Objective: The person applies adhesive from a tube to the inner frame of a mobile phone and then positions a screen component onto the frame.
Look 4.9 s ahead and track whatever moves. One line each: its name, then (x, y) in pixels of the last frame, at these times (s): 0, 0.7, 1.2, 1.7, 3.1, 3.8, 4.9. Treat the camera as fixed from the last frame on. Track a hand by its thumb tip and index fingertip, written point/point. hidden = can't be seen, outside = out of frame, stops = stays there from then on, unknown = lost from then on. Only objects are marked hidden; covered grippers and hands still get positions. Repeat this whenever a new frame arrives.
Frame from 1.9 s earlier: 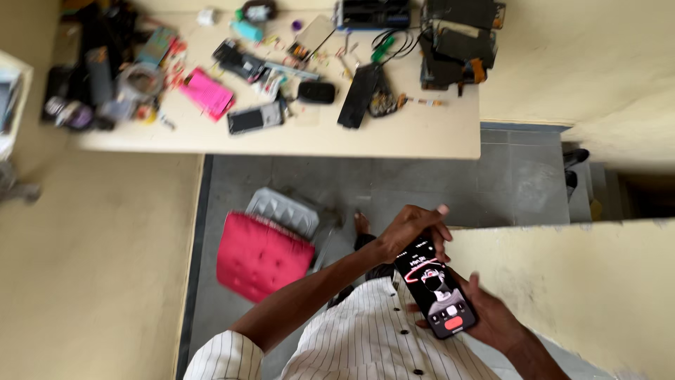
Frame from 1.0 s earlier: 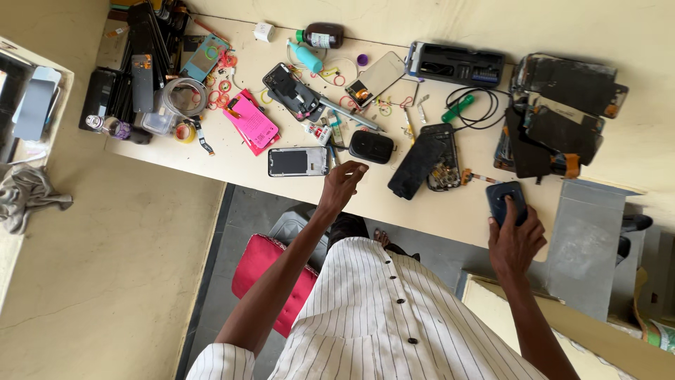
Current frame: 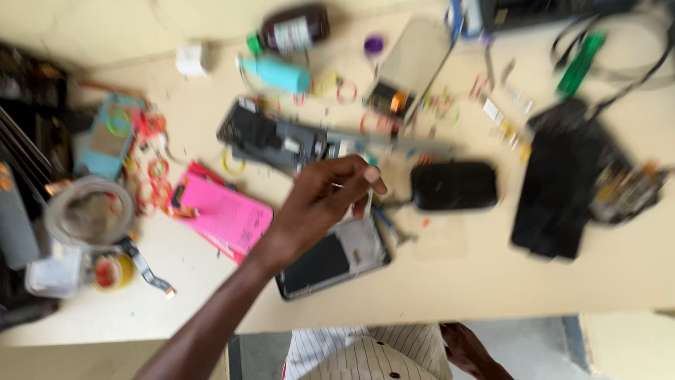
black and silver phone frame: (332, 260) (332, 260) (332, 260) (332, 260) (249, 117) (235, 111) (245, 70)
white and red adhesive tube: (332, 149) (332, 149) (332, 149) (332, 149) (332, 149) (332, 149) (310, 62)
left hand: (372, 175)/(379, 198) (311, 344)/(304, 304) (314, 331)/(307, 310) (309, 313)/(304, 309) (246, 69)/(261, 72) (266, 92)/(311, 118) (296, 77)/(305, 75)
right hand: (437, 339)/(430, 319) (434, 311)/(437, 298) (432, 290)/(437, 281) (430, 281)/(437, 269) (304, 155)/(283, 100) (306, 114)/(286, 71) (311, 83)/(304, 80)

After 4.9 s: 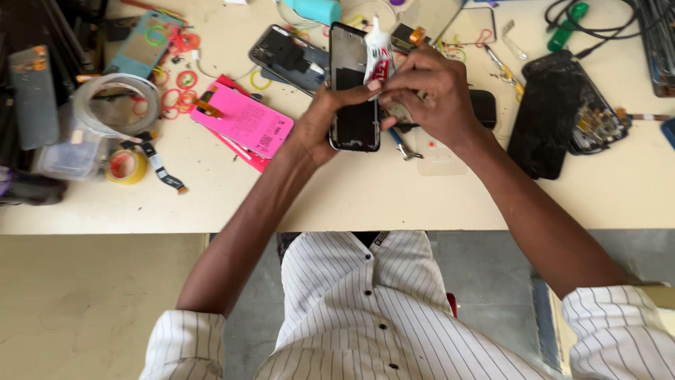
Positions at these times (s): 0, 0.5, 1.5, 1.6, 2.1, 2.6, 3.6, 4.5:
black and silver phone frame: (354, 90) (359, 84) (360, 99) (361, 98) (372, 116) (377, 119) (375, 119) (356, 97)
white and red adhesive tube: (378, 58) (393, 58) (387, 103) (381, 113) (399, 129) (406, 124) (404, 135) (412, 80)
left hand: (377, 85)/(382, 80) (353, 57)/(389, 70) (349, 73)/(386, 85) (362, 81)/(388, 86) (375, 105)/(394, 96) (375, 97)/(401, 98) (374, 105)/(394, 99) (319, 67)/(383, 64)
right hand: (389, 91)/(382, 88) (394, 77)/(404, 64) (390, 93)/(397, 53) (385, 93)/(388, 67) (390, 86)/(399, 78) (398, 80)/(393, 62) (399, 103)/(391, 86) (418, 74)/(418, 30)

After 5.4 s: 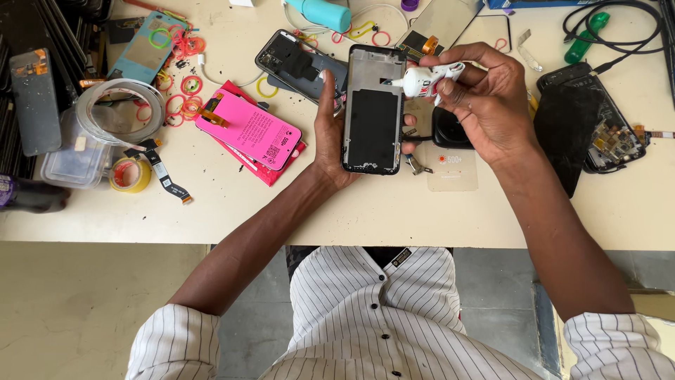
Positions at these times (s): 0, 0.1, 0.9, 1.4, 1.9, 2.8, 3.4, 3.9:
black and silver phone frame: (373, 110) (375, 111) (380, 128) (378, 123) (381, 120) (388, 119) stops
white and red adhesive tube: (428, 79) (425, 84) (418, 75) (419, 82) (416, 89) (382, 129) stops
left hand: (321, 72)/(400, 83) (325, 72)/(402, 83) (368, 81)/(421, 99) (361, 77)/(413, 85) (366, 73)/(417, 83) (364, 77)/(407, 96) (365, 79)/(403, 97) (366, 80)/(402, 99)
right hand: (439, 85)/(443, 59) (433, 87)/(438, 64) (419, 95)/(414, 60) (422, 88)/(415, 59) (411, 104)/(412, 68) (403, 130)/(379, 114) (392, 129)/(376, 116) (394, 130)/(377, 114)

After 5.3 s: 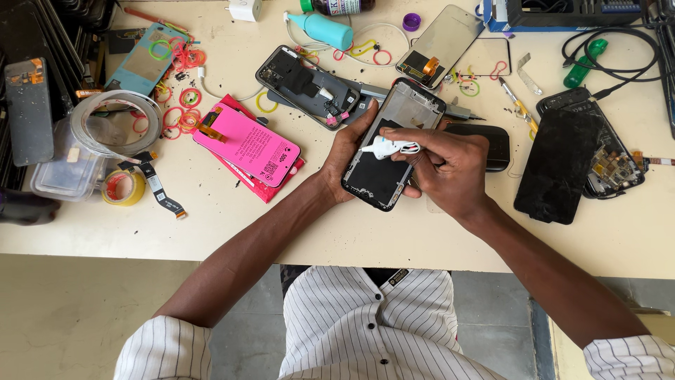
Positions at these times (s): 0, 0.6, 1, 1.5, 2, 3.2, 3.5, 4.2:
white and red adhesive tube: (391, 148) (388, 150) (395, 145) (398, 140) (402, 135) (413, 124) (415, 123) (420, 121)
left hand: (370, 98)/(412, 126) (369, 100)/(415, 125) (371, 101)/(414, 126) (371, 102)/(414, 125) (368, 101)/(411, 126) (367, 99)/(418, 116) (368, 100)/(420, 116) (370, 99)/(425, 113)
right hand: (410, 146)/(392, 129) (409, 150)/(391, 136) (408, 143)/(395, 127) (415, 139)/(399, 122) (417, 135)/(404, 119) (427, 127)/(417, 106) (428, 125)/(421, 105) (434, 121)/(424, 101)

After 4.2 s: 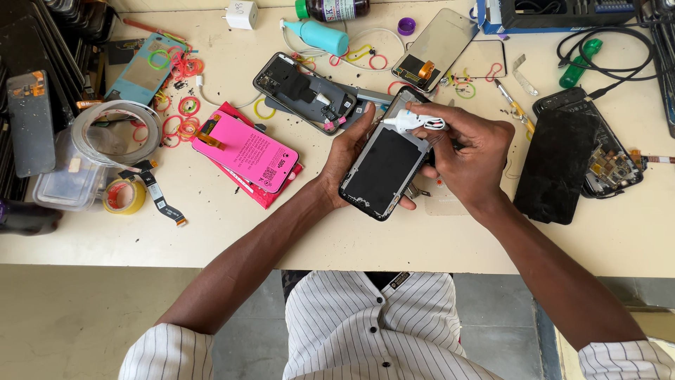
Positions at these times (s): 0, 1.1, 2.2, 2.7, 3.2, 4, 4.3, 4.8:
white and red adhesive tube: (415, 122) (426, 112) (433, 107) (436, 105) (440, 103) (446, 99) (448, 97) (462, 84)
right hand: (429, 123)/(419, 103) (437, 113)/(429, 95) (443, 109)/(436, 89) (444, 108)/(439, 87) (449, 107)/(444, 85) (454, 103)/(450, 79) (453, 103)/(453, 78) (455, 93)/(464, 65)

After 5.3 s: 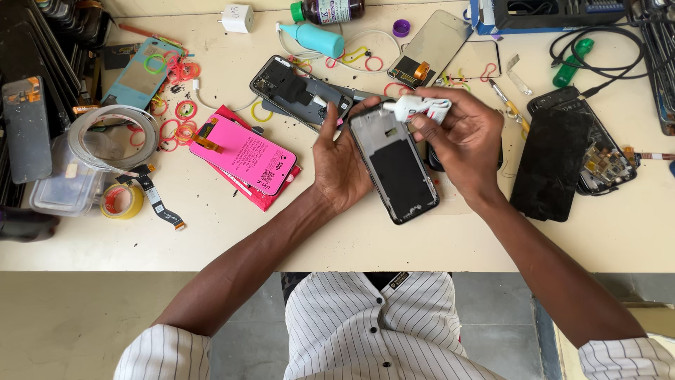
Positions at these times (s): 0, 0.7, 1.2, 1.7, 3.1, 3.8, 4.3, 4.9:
white and red adhesive tube: (419, 108) (381, 138) (380, 137) (381, 134) (388, 128) (391, 128) (395, 126) (398, 125)
left hand: (338, 108)/(378, 97) (344, 113)/(391, 101) stops
right hand: (414, 119)/(418, 90) (384, 149)/(387, 125) (381, 148)/(385, 120) (384, 144)/(388, 119) (392, 135)/(397, 110) (394, 135)/(398, 110) (396, 134)/(403, 109) (396, 133)/(405, 107)

